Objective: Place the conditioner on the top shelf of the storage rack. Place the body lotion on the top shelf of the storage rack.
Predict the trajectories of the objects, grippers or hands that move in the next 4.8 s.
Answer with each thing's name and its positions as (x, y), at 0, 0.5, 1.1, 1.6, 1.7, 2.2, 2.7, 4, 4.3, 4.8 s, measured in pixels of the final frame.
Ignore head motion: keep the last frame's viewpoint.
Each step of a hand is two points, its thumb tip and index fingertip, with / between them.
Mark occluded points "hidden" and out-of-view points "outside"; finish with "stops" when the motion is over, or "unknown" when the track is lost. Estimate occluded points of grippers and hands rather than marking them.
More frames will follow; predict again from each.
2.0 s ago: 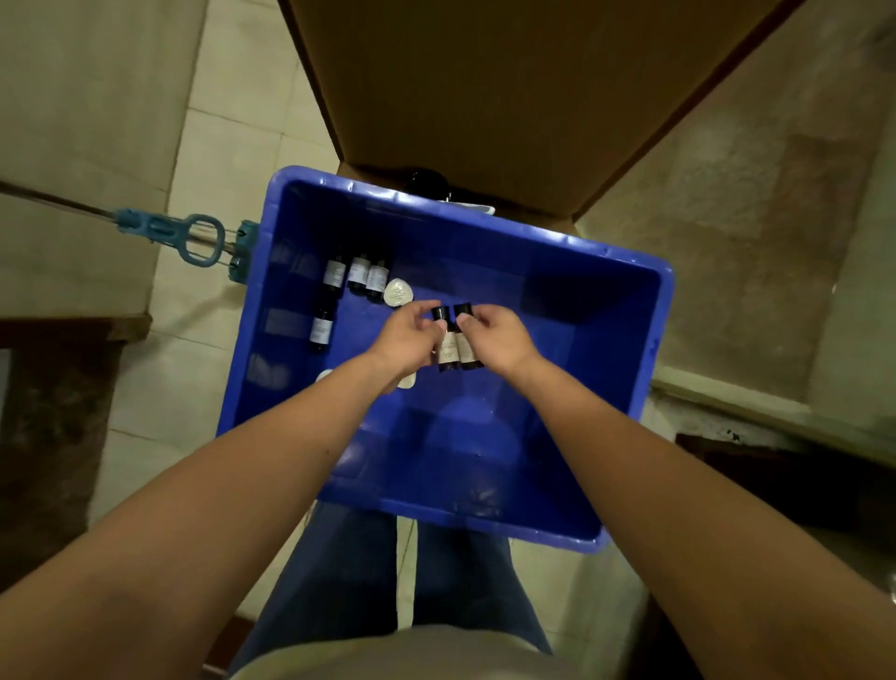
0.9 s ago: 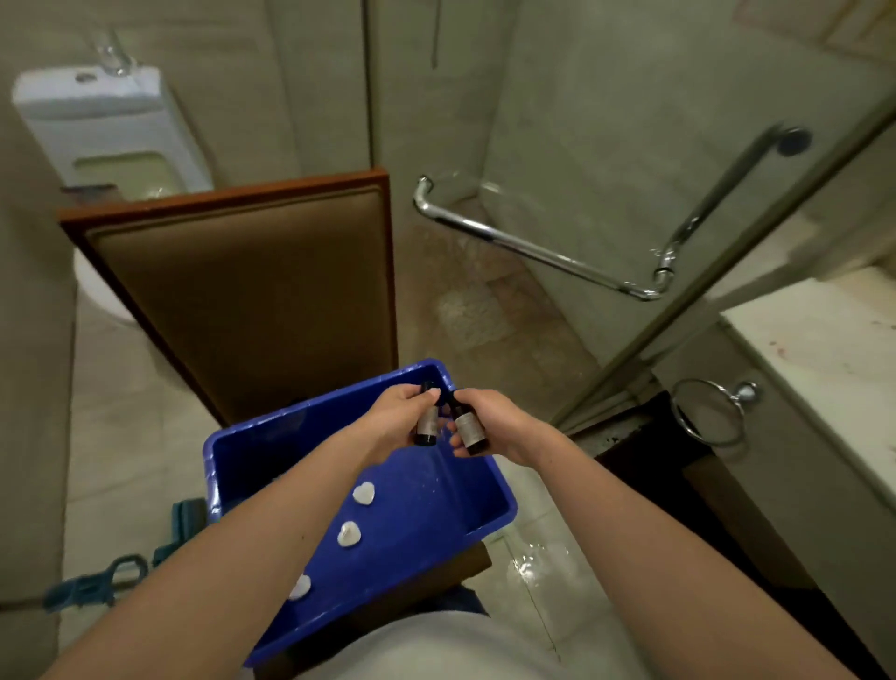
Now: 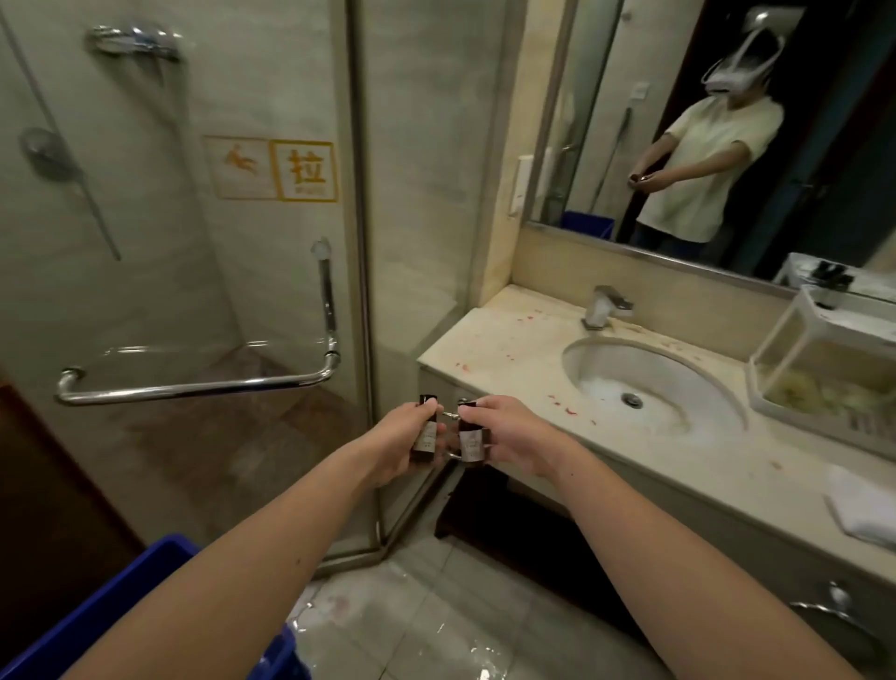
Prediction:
small dark bottle with beige label: (426, 430) (602, 401) (775, 365) (829, 312) (844, 301) outside (892, 272) (849, 296) (854, 293) (857, 293)
small dark bottle with beige label: (470, 433) (680, 408) (849, 374) (888, 308) outside outside outside (883, 288) (894, 283) outside
left hand: (434, 401)/(443, 413) (625, 379)/(620, 382) (799, 351)/(794, 341) (848, 301)/(850, 295) (861, 291)/(867, 285) outside outside (860, 281)/(867, 273) (861, 278)/(872, 263) (835, 277)/(839, 259)
right hand: (454, 411)/(458, 416) (643, 392)/(643, 387) (824, 367)/(817, 356) (874, 308)/(869, 301) (887, 299)/(884, 291) outside outside (870, 295)/(872, 280) (886, 284)/(885, 267) (868, 286)/(860, 266)

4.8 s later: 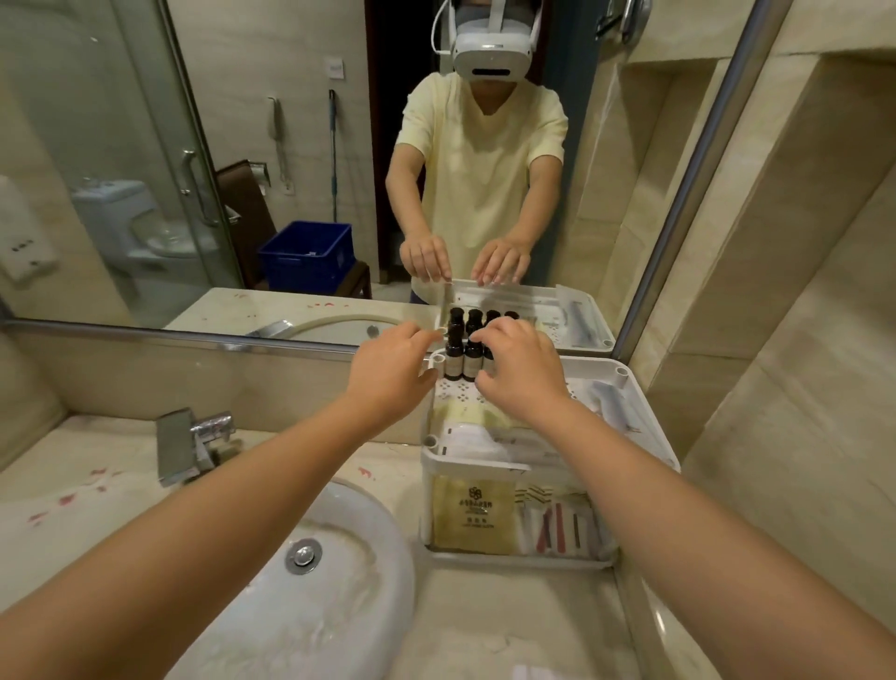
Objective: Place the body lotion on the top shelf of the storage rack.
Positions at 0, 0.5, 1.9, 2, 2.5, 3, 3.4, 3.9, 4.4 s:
small dark bottle with beige label: (504, 371) (492, 392) hidden hidden hidden hidden hidden hidden hidden
left hand: (439, 362)/(441, 327) (280, 471)/(265, 414) unknown
right hand: (483, 367)/(471, 332) (317, 479)/(312, 416) unknown

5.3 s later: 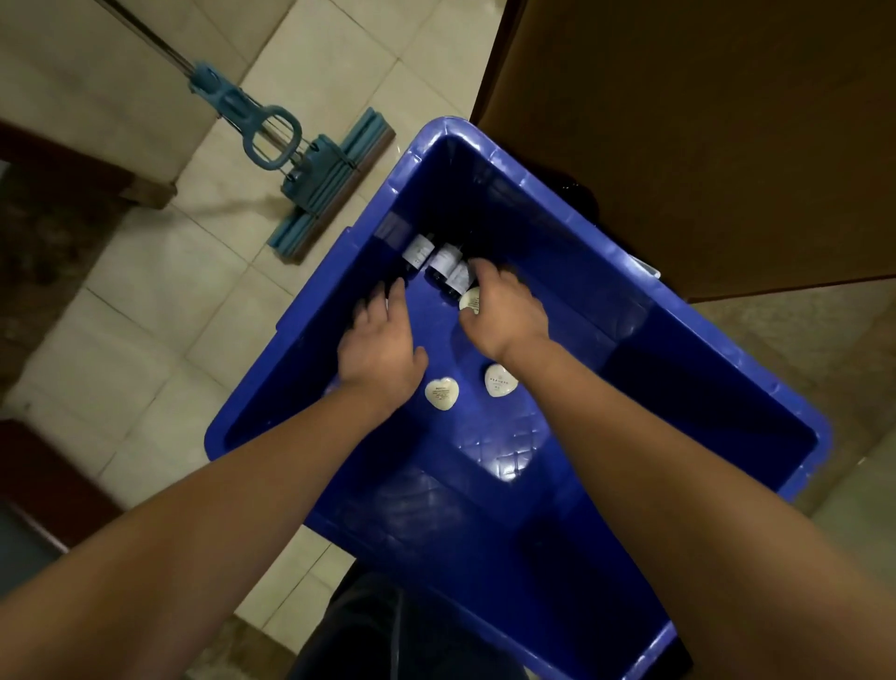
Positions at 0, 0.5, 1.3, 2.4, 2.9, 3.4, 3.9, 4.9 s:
small dark bottle with white label: (411, 322) (427, 331) (430, 367) outside hidden hidden hidden hidden
small dark bottle with white label: (461, 278) (468, 300) (480, 342) outside hidden hidden hidden hidden
left hand: (419, 345)/(392, 276) (415, 343)/(414, 313) (428, 379)/(425, 362) outside unknown
right hand: (470, 308)/(473, 262) (462, 293)/(465, 284) (474, 359)/(471, 343) outside unknown

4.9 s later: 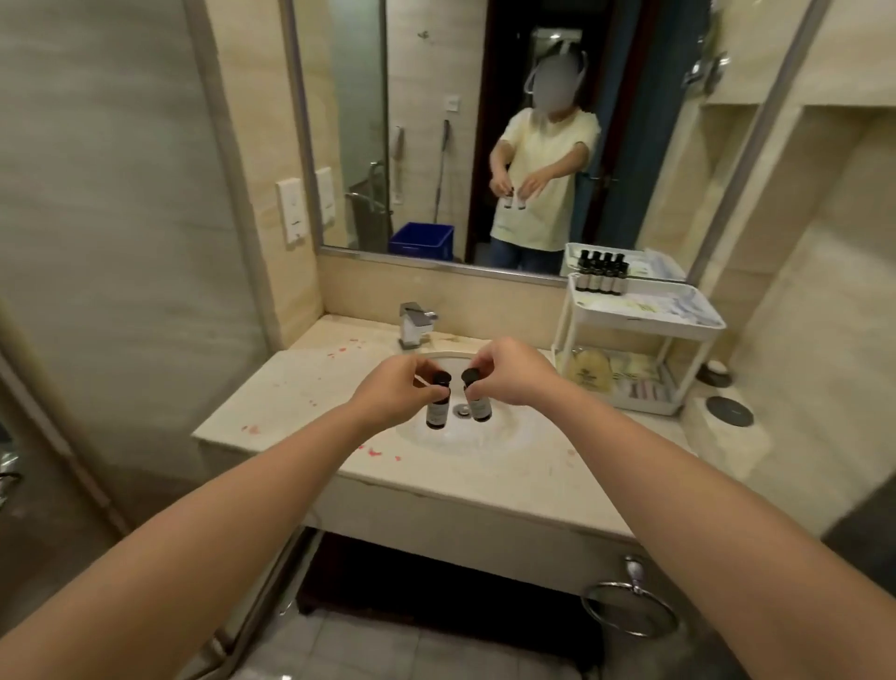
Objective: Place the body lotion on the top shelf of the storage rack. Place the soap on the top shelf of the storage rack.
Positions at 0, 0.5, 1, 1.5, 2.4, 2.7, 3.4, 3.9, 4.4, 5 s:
small dark bottle with white label: (438, 402) (500, 341) (546, 329) (607, 290) (641, 270) (634, 276) stops
small dark bottle with white label: (477, 397) (531, 350) (578, 339) (633, 295) (654, 273) (647, 278) stops
left hand: (448, 387)/(447, 378) (509, 329)/(509, 319) (555, 317)/(557, 310) (618, 279)/(617, 271) (649, 261)/(647, 255) (642, 267)/(642, 261) (637, 262)/(642, 250) (629, 264)/(626, 251) (572, 280)/(564, 262) (423, 316)/(412, 297)
right hand: (467, 395)/(464, 385) (524, 343)/(523, 337) (571, 329)/(569, 322) (628, 286)/(626, 282) (654, 268)/(652, 264) (650, 272)/(647, 271) (649, 269)/(645, 257) (650, 268)/(644, 249) (587, 282)/(583, 260) (447, 319)/(437, 301)

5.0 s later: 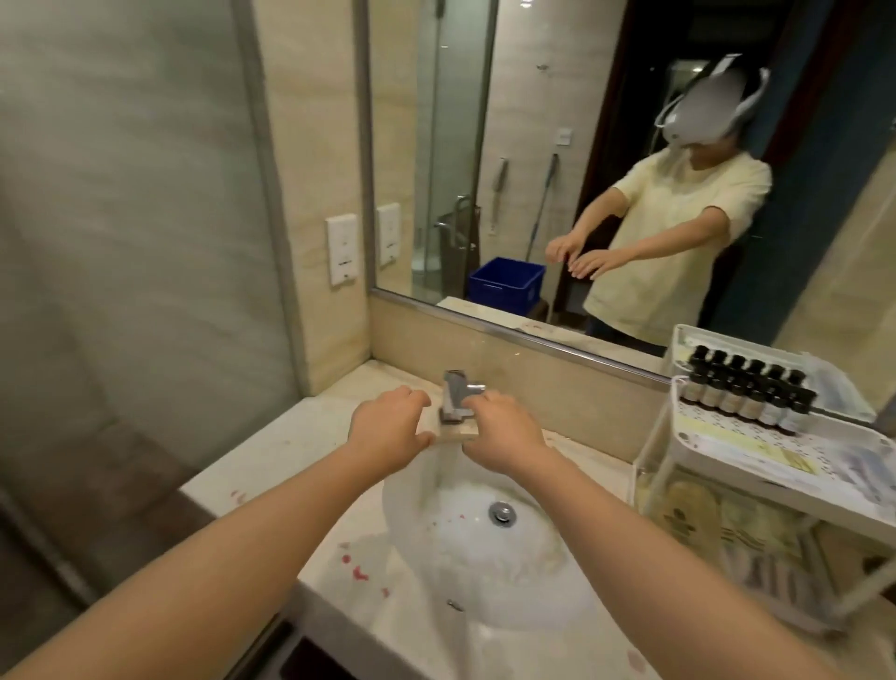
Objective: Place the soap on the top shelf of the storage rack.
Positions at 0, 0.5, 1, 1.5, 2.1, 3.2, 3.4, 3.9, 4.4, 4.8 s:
left hand: (435, 427)/(428, 395) (255, 506)/(245, 468) (67, 605)/(43, 568) outside outside unknown
right hand: (467, 438)/(463, 404) (289, 497)/(285, 454) (104, 586)/(95, 544) outside outside unknown

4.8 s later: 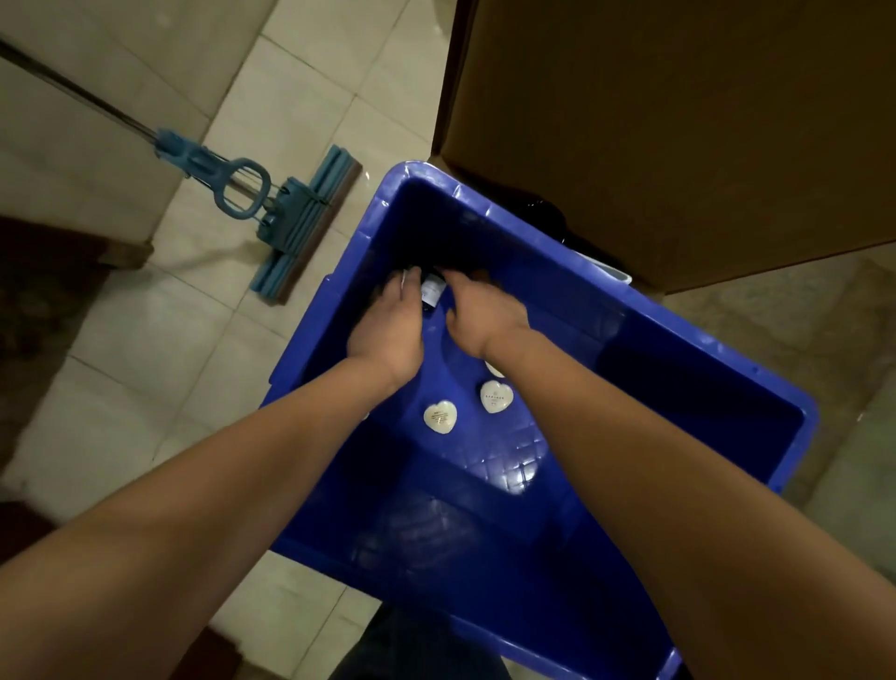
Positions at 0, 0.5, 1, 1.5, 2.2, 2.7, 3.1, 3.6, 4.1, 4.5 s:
small dark bottle with white label: (406, 279) (420, 303) (433, 326) (427, 351) (430, 474) outside hidden hidden hidden hidden
small dark bottle with white label: (433, 290) (452, 306) (470, 321) (458, 375) (480, 521) outside hidden hidden hidden hidden
left hand: (409, 326)/(410, 262) (424, 311)/(432, 285) (431, 340)/(428, 298) (428, 352)/(429, 328) (458, 459)/(461, 469) outside unknown
right hand: (453, 307)/(439, 260) (457, 306)/(448, 305) (471, 329)/(483, 302) (468, 363)/(466, 355) (487, 520)/(508, 480) outside unknown

